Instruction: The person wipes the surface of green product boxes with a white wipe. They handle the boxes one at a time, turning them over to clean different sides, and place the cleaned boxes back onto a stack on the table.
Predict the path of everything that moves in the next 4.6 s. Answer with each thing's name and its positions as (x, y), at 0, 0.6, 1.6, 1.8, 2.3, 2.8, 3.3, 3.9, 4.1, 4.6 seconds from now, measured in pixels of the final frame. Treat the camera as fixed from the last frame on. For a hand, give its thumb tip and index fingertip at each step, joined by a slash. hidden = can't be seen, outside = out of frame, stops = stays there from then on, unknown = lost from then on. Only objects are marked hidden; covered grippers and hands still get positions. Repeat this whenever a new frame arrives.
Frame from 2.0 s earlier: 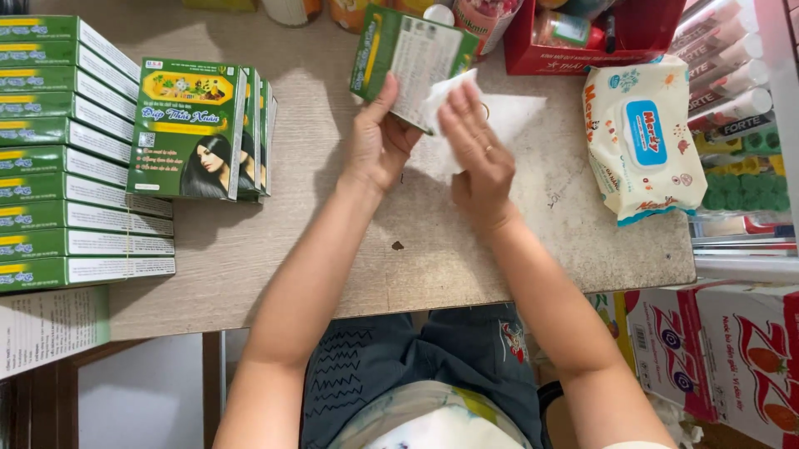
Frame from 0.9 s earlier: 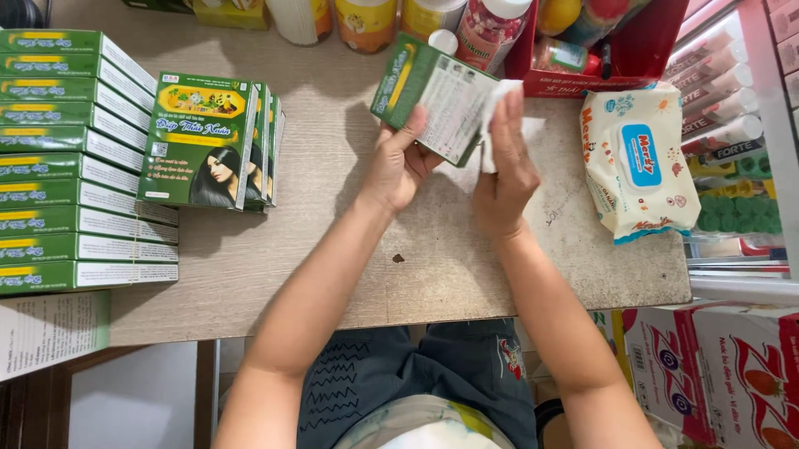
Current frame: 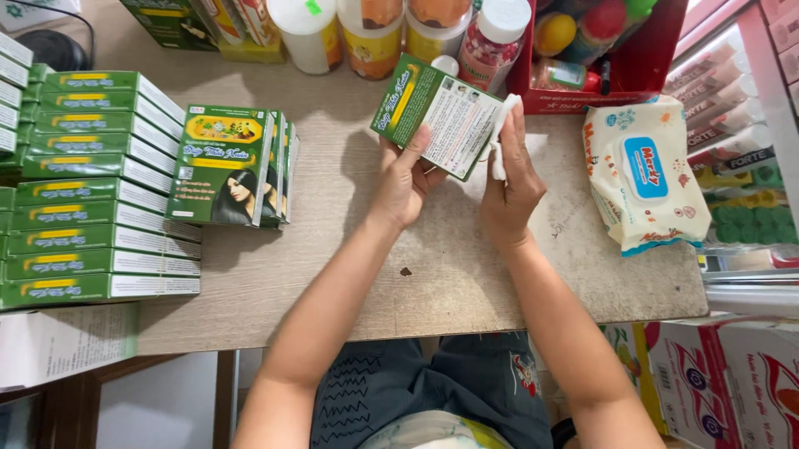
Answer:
green hair product box: (439, 115) (447, 115) (466, 156) (452, 138) (447, 165) (393, 133) (426, 170) (391, 133) (425, 159) (462, 153)
white wipe: (503, 135) (455, 150) (475, 136) (442, 150) (466, 137) (409, 193) (474, 155) (439, 173) (480, 155) (483, 160)
left hand: (424, 128)/(413, 110) (416, 144)/(411, 106) (432, 144)/(456, 121) (410, 134)/(439, 108) (422, 138)/(436, 116) (367, 105)/(386, 98) (413, 131)/(432, 137) (359, 107)/(394, 108) (405, 129)/(422, 125) (441, 163)/(444, 104)
right hand: (499, 148)/(506, 111) (451, 178)/(437, 148) (429, 194)/(464, 127) (407, 206)/(421, 142) (425, 186)/(451, 126) (404, 212)/(393, 188) (467, 171)/(476, 136) (434, 188)/(435, 148) (461, 175)/(462, 145) (454, 176)/(486, 126)

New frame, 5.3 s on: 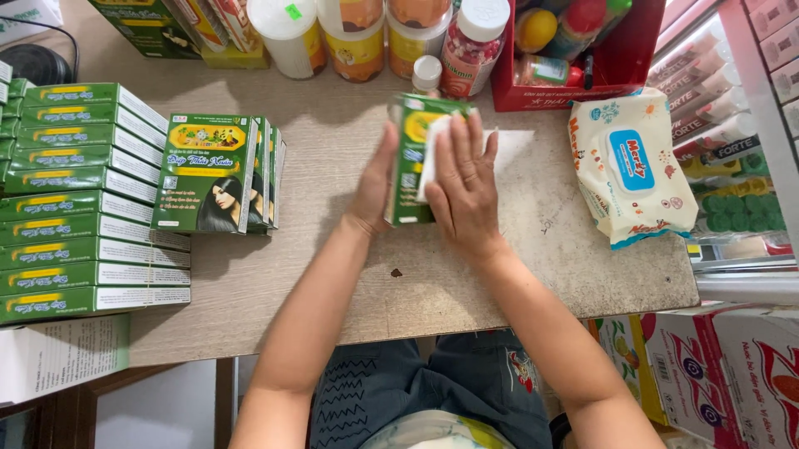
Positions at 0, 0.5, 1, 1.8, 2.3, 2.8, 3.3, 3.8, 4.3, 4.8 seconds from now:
green hair product box: (427, 160) (428, 158) (424, 154) (424, 155) (422, 154) (425, 156) (427, 158) (421, 152) (389, 135) (420, 152)
white wipe: (443, 152) (447, 140) (466, 132) (449, 146) (448, 137) (451, 138) (440, 169) (426, 162) (407, 173) (429, 170)
left hand: (386, 124)/(433, 96) (382, 123)/(449, 117) (384, 122)/(443, 124) (414, 145)/(438, 135) (397, 134)/(435, 131) (413, 152)/(436, 142) (402, 147)/(433, 141) (388, 127)/(433, 120) (340, 112)/(410, 96) (380, 128)/(423, 109)
right hand: (435, 184)/(436, 133) (421, 191)/(476, 128) (512, 145)/(492, 131) (465, 176)/(468, 136) (459, 178)/(439, 165) (454, 182)/(440, 180) (428, 205)/(418, 180) (419, 202)/(420, 164) (408, 203)/(395, 181) (433, 185)/(418, 171)

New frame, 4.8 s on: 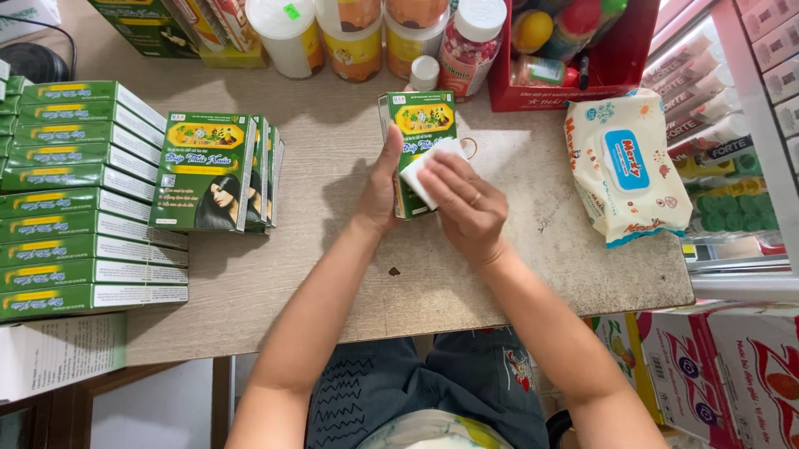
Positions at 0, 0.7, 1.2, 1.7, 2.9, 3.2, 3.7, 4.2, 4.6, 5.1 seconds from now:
green hair product box: (422, 152) (440, 180) (389, 135) (442, 177) (439, 160) (402, 139) (414, 141) (432, 148) (415, 142) (402, 140)
white wipe: (431, 170) (466, 136) (398, 178) (464, 142) (455, 147) (408, 172) (412, 176) (425, 179) (414, 177) (404, 168)
left hand: (383, 128)/(425, 110) (437, 163)/(448, 129) (335, 114)/(367, 76) (430, 149)/(452, 116) (420, 143)/(444, 116) (367, 121)/(411, 118) (371, 118)/(434, 119) (381, 123)/(454, 127) (399, 157)/(446, 126) (385, 148)/(423, 111)
right hand: (435, 185)/(421, 171) (466, 162)/(461, 136) (416, 197)/(391, 185) (472, 173)/(458, 137) (454, 167)/(452, 139) (427, 193)/(405, 171) (425, 197)/(405, 181) (425, 190)/(424, 180) (501, 157)/(510, 134) (582, 123)/(529, 172)

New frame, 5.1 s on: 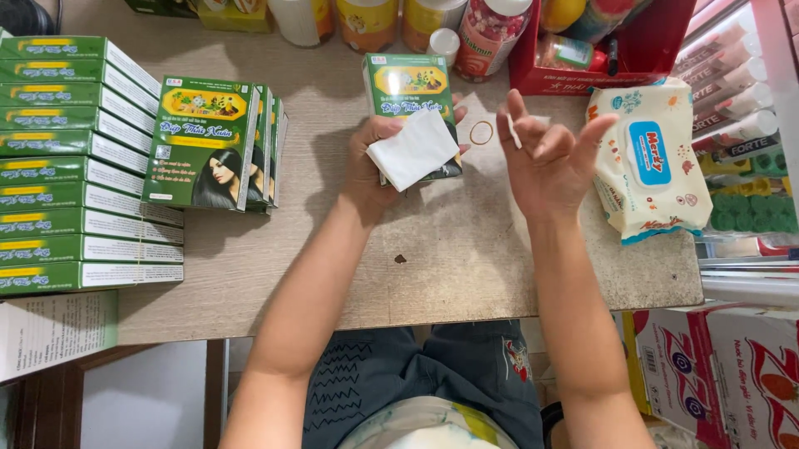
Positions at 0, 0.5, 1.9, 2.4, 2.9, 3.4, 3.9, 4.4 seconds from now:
green hair product box: (413, 117) (408, 116) (404, 113) (399, 112) stops
white wipe: (413, 148) (407, 146) (403, 142) (398, 141) stops
left hand: (396, 126)/(436, 86) (389, 123)/(431, 82) (386, 117)/(424, 75) (381, 118)/(421, 76) (380, 117)/(420, 73) stops
right hand: (611, 107)/(549, 159) (582, 114)/(557, 85) (472, 162)/(539, 123) (496, 168)/(527, 198) (507, 154)/(523, 190) (450, 192)/(502, 105) (512, 153)/(532, 189) (450, 198)/(585, 123)

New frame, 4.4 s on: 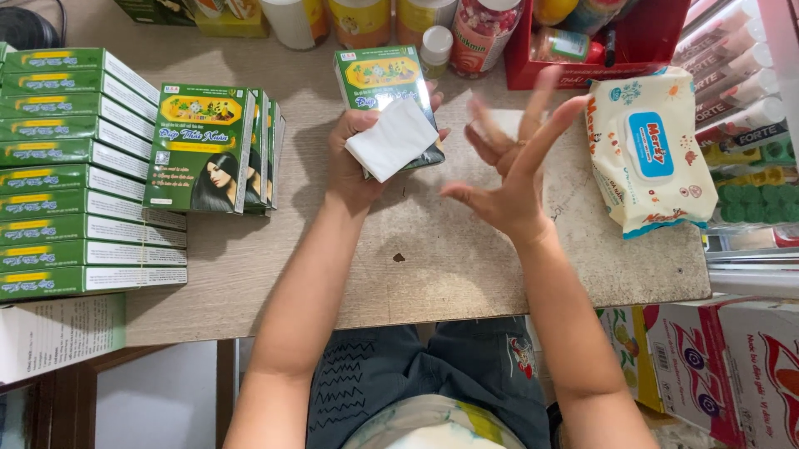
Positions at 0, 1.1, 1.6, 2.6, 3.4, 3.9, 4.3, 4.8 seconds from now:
green hair product box: (390, 111) (390, 113) (392, 112) (440, 151) (430, 143) (394, 110) (435, 137) (419, 124)
white wipe: (392, 138) (392, 141) (395, 140) (464, 119) (463, 113) (392, 160) (446, 120) (414, 149)
left hand: (370, 118)/(409, 72) (371, 119)/(411, 72) (372, 117)/(412, 72) (415, 120)/(461, 102) (407, 110)/(454, 106) (339, 83)/(416, 72) (396, 109)/(448, 98) (387, 108)/(440, 123)
right hand: (446, 197)/(578, 117) (497, 144)/(526, 178) (488, 161)/(511, 188) (453, 146)/(462, 107) (442, 150)/(447, 108) (389, 217)/(380, 168) (420, 180)/(430, 122) (413, 186)/(400, 164)

